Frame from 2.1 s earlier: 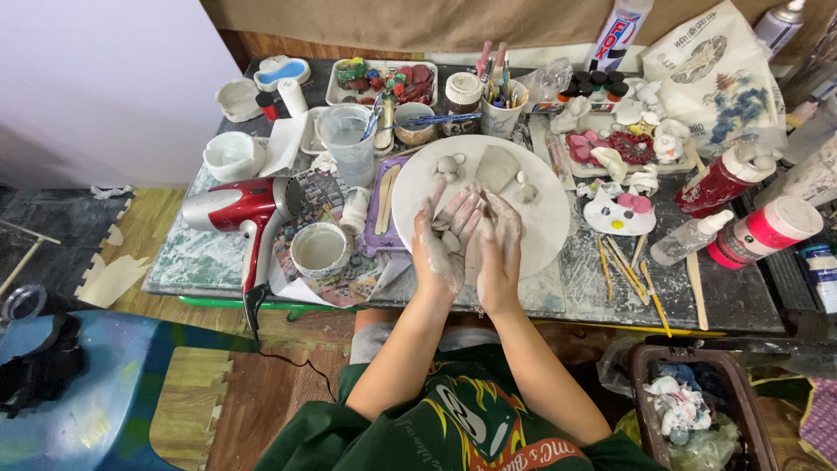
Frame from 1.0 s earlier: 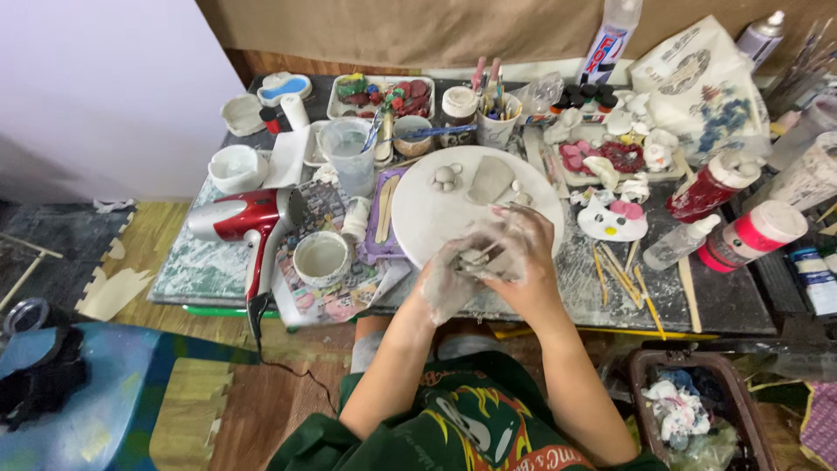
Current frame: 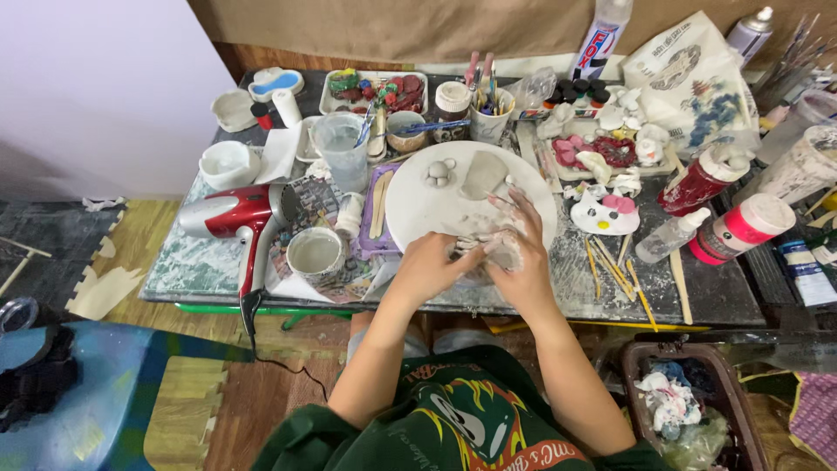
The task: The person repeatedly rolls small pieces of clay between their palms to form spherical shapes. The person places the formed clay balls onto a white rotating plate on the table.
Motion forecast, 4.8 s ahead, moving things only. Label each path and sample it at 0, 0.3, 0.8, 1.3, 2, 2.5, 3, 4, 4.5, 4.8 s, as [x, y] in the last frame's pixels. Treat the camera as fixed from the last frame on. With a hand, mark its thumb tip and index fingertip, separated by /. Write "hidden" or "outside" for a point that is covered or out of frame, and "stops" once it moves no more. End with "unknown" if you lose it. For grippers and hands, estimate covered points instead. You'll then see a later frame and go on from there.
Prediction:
left hand: [484, 252]/[468, 252] [478, 240]/[470, 234] [472, 249]/[465, 240] [467, 256]/[458, 243] [463, 241]/[453, 209] [506, 259]/[459, 205] [455, 228]/[479, 203] [391, 230]/[394, 204] [461, 233]/[398, 203] [427, 242]/[405, 206]
right hand: [484, 253]/[488, 246] [477, 257]/[479, 234] [488, 237]/[495, 203] [454, 272]/[464, 234] [524, 253]/[513, 214] [499, 232]/[469, 215] [487, 232]/[488, 192] [484, 237]/[481, 196] [474, 236]/[444, 215] [515, 221]/[489, 253]

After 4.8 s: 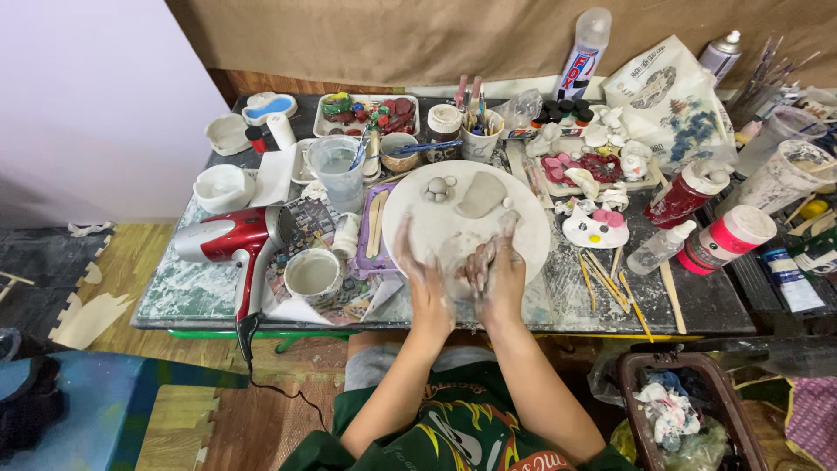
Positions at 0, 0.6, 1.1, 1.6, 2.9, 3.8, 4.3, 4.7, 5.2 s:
small grey clay lump: hidden [437, 269] hidden hidden [448, 270] [352, 281] [303, 287] [295, 294] [292, 296]
left hand: [430, 255]/[407, 220] [412, 230]/[421, 207] [461, 247]/[418, 219] [450, 244]/[437, 218] [408, 228]/[451, 245] [384, 239]/[392, 253] [266, 270]/[272, 246] [260, 276]/[265, 251] [263, 285]/[268, 257]
right hand: [514, 233]/[490, 264] [507, 258]/[503, 211] [480, 249]/[458, 246] [446, 274]/[447, 223] [521, 258]/[490, 218] [464, 261]/[450, 228] [321, 288]/[313, 263] [310, 273]/[300, 259] [314, 339]/[291, 303]

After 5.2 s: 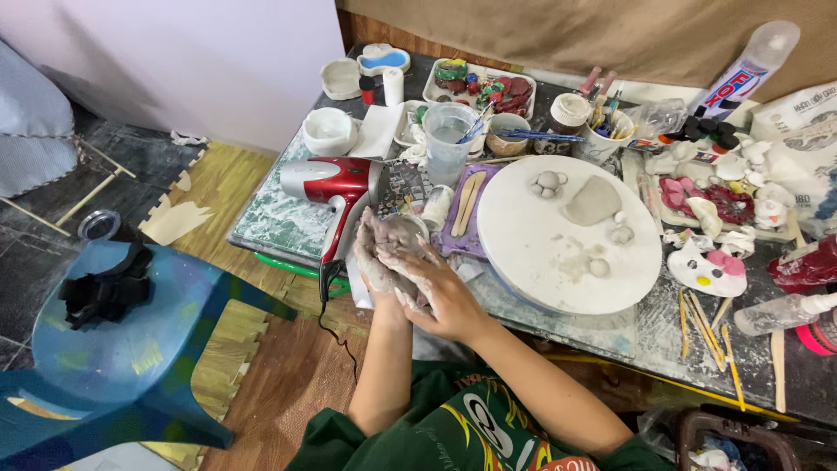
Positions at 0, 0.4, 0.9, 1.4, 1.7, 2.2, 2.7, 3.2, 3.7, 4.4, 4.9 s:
small grey clay lump: [387, 256] [389, 258] hidden hidden hidden hidden hidden [542, 262] [538, 263] [406, 246] [413, 247]
left hand: [359, 236]/[368, 211] [355, 240]/[370, 210] [420, 217]/[428, 196] [508, 216]/[518, 197] [550, 210]/[552, 189] [621, 275]/[620, 217] [540, 243]/[548, 232] [523, 236]/[543, 223] [512, 236]/[536, 215] [377, 222]/[387, 198] [371, 232]/[399, 202]
right hand: [407, 305]/[395, 264] [402, 300]/[391, 269] [463, 271]/[463, 236] [554, 287]/[575, 246] [613, 293]/[666, 261] [648, 276]/[633, 224] [665, 258]/[658, 211] [614, 273]/[605, 245] [554, 299]/[580, 263] [436, 273]/[436, 232] [436, 274]/[433, 234]

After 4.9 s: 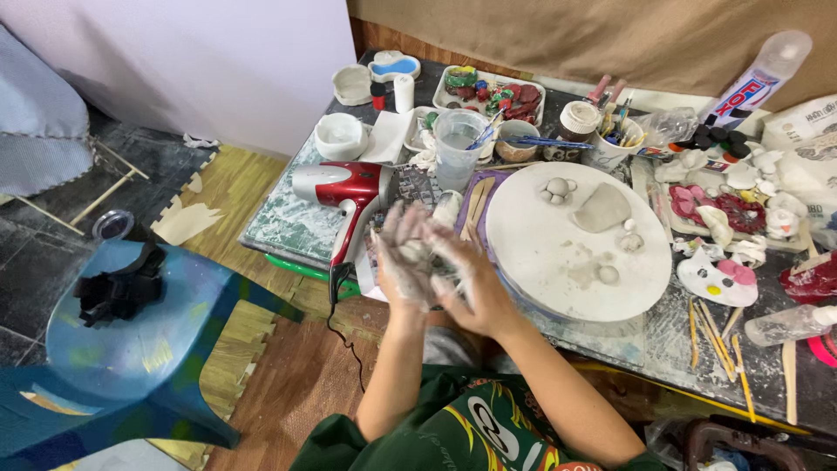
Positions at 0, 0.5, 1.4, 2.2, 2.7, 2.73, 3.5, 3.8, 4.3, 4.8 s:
small grey clay lump: [413, 251] [451, 257] hidden hidden hidden hidden [564, 289] [554, 282] [545, 279] [536, 276]
left hand: [372, 236]/[400, 206] [421, 234]/[443, 212] [555, 283]/[551, 228] [611, 304]/[598, 243] [587, 294]/[604, 267] [583, 289]/[599, 265] [524, 262]/[566, 237] [547, 266]/[552, 229] [518, 256]/[544, 233] [527, 264]/[521, 223]
right hand: [435, 279]/[433, 238] [470, 301]/[471, 250] [598, 271]/[618, 244] [611, 281]/[601, 233] [647, 292]/[624, 243] [646, 291]/[621, 243] [545, 291]/[567, 255] [554, 299]/[565, 250] [521, 323]/[538, 276] [567, 298]/[587, 263]

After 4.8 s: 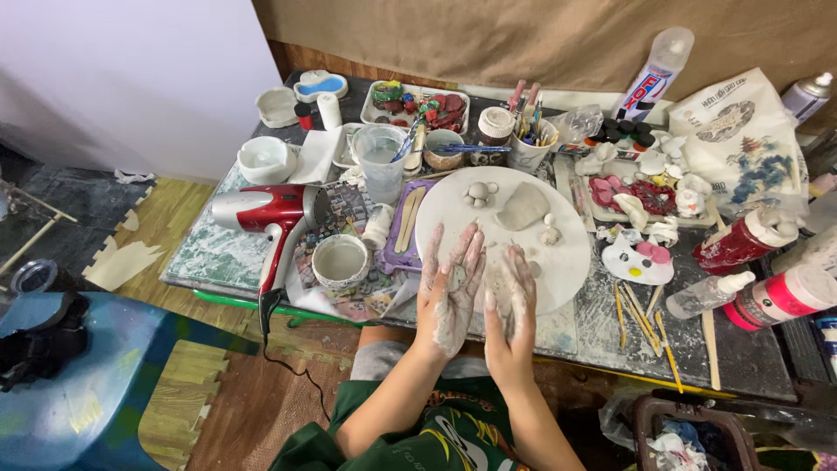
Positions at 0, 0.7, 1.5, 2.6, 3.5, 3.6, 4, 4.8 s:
small grey clay lump: [456, 277] [383, 273] [312, 269] [375, 271] hidden hidden hidden hidden
left hand: [443, 267]/[440, 227] [396, 245]/[398, 213] [285, 259]/[289, 232] [356, 250]/[378, 223] [484, 276]/[483, 234] [486, 278]/[467, 229] [445, 267]/[452, 226] [468, 240]/[479, 203]
right hand: [487, 296]/[500, 259] [441, 304]/[456, 257] [343, 277]/[338, 242] [406, 323]/[390, 262] [487, 264]/[492, 220] [502, 258]/[473, 229] [570, 258]/[535, 287] [465, 280]/[455, 219]

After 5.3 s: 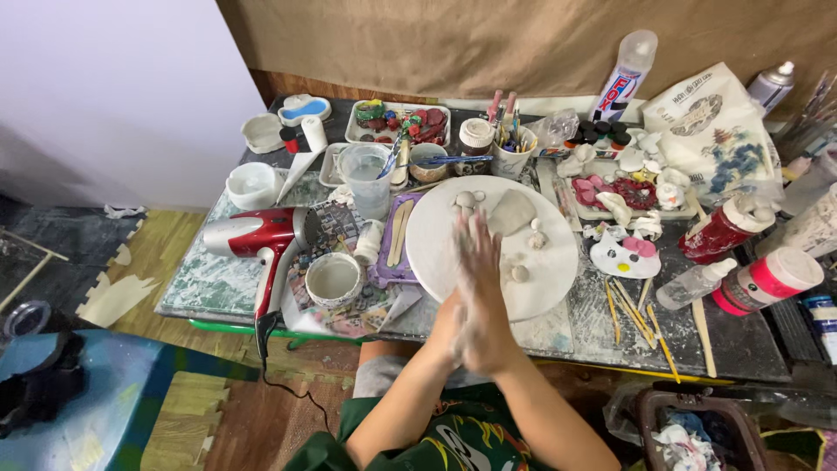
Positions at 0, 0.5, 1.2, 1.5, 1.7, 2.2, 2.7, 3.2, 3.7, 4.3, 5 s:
small grey clay lump: hidden hidden hidden [367, 297] [314, 303] [351, 302] [391, 300] [435, 299] hidden hidden hidden
left hand: [462, 278]/[465, 247] [434, 307]/[438, 254] [423, 275]/[433, 246] [342, 270]/[354, 245] [271, 278]/[275, 253] [284, 278]/[289, 247] [323, 268]/[331, 242] [417, 268]/[424, 237] [443, 273]/[463, 249] [412, 261]/[446, 236] [444, 267]/[467, 247]
right hand: [458, 314]/[446, 244] [413, 324]/[413, 238] [402, 303]/[397, 241] [405, 257]/[382, 218] [340, 265]/[331, 255] [325, 331]/[304, 285] [383, 338]/[361, 291] [449, 268]/[455, 220] [453, 284]/[437, 241] [440, 290]/[436, 246] [448, 282]/[442, 235]

